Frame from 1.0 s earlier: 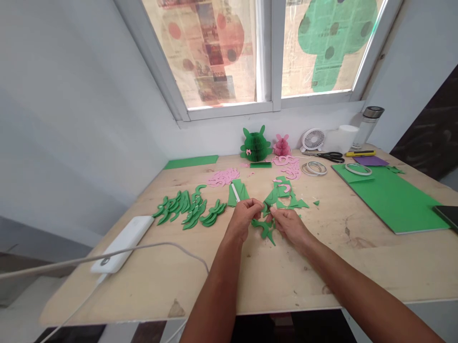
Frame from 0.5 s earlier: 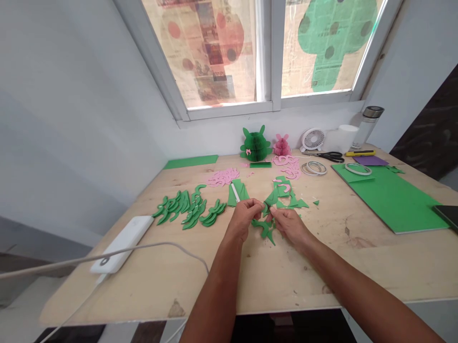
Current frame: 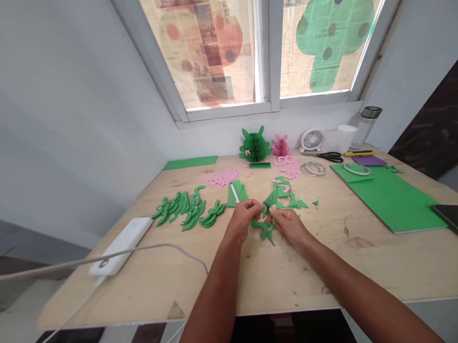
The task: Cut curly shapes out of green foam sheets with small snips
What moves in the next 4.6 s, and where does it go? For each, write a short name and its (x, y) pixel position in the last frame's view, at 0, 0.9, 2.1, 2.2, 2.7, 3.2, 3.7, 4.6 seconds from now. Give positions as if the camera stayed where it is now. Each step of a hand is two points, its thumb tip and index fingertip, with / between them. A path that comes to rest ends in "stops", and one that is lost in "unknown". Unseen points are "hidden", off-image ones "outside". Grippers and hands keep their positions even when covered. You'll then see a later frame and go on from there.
small dark snips: (270, 214) (292, 207) (291, 207) (292, 207) (290, 204) (286, 199) (290, 198) (290, 202)
small green foam curl: (265, 208) (263, 211) hidden hidden hidden hidden (234, 219) (234, 219)
larger curly green foam piece: hidden (270, 215) (268, 211) (269, 212) (262, 192) (268, 194) (263, 194) (274, 199)
left hand: (264, 207)/(262, 212) (263, 212)/(264, 211) (260, 215)/(263, 220) (261, 215)/(263, 219) (261, 199)/(260, 204) (269, 201)/(266, 205) (266, 200)/(266, 204) (267, 204)/(274, 198)
right hand: (268, 209)/(268, 223) (292, 193)/(284, 200) (293, 193)/(284, 199) (293, 193)/(285, 198) (289, 191)/(283, 199) (275, 205)/(277, 206) (278, 201)/(279, 202) (278, 206)/(282, 213)

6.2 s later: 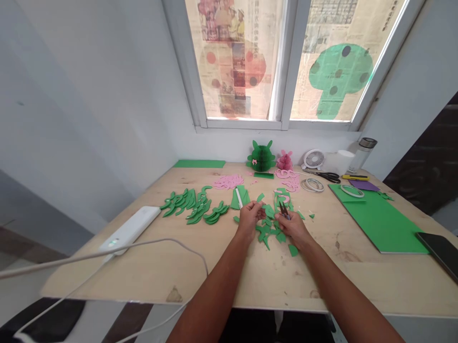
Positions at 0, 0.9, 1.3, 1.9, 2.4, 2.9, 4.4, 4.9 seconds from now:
small dark snips: (285, 211) (288, 208) (287, 208) (286, 210) (283, 212) (277, 218) stops
left hand: (265, 202)/(264, 206) (267, 203)/(265, 207) (273, 209)/(270, 211) (275, 210)/(270, 213) (270, 207)/(265, 208) (271, 208)/(267, 210) (271, 210)/(268, 202) (271, 210)/(268, 202)
right hand: (274, 214)/(277, 219) (276, 210)/(279, 217) (276, 209)/(278, 215) (276, 211)/(277, 217) (283, 204)/(275, 215) (276, 209)/(273, 224) stops

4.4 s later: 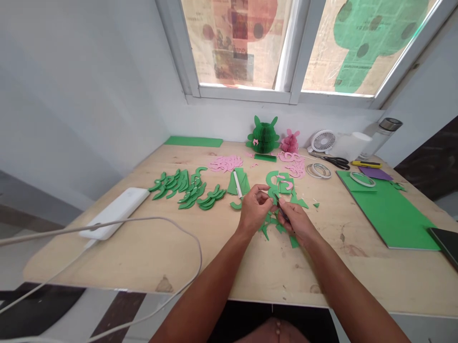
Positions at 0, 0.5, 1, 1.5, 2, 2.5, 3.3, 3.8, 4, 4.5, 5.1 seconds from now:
left hand: (274, 201)/(270, 191) (274, 201)/(271, 191) (273, 201)/(269, 189) (273, 201)/(269, 188) (274, 201)/(269, 188) (273, 199)/(268, 192) (274, 197)/(269, 200) (274, 198)/(269, 199) (274, 197)/(269, 199) (274, 198)/(270, 200) (268, 194)/(263, 196)

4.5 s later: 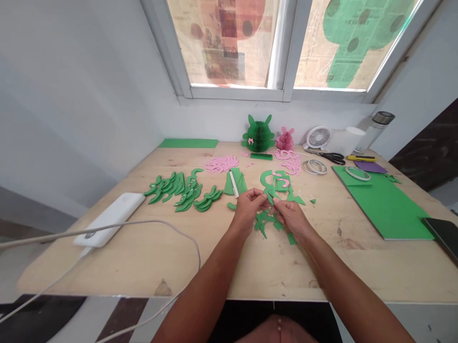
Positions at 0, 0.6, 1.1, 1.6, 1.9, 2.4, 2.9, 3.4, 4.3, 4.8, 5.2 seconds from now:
small dark snips: (276, 210) (274, 208) (282, 193) (290, 193) (288, 194) (277, 201) stops
larger curly green foam piece: (268, 188) (261, 187) (272, 189) (278, 193) (276, 193) (270, 185) (272, 188) stops
left hand: (269, 196)/(265, 198) (264, 192)/(259, 195) (270, 201)/(265, 197) (278, 203)/(273, 202) (276, 201)/(269, 202) (267, 193)/(260, 194) (270, 194)/(264, 196) stops
right hand: (272, 197)/(271, 214) (271, 198)/(270, 215) (280, 194)/(276, 204) (279, 196)/(281, 200) (278, 196)/(279, 201) (277, 194)/(273, 210) (274, 196)/(270, 213) stops

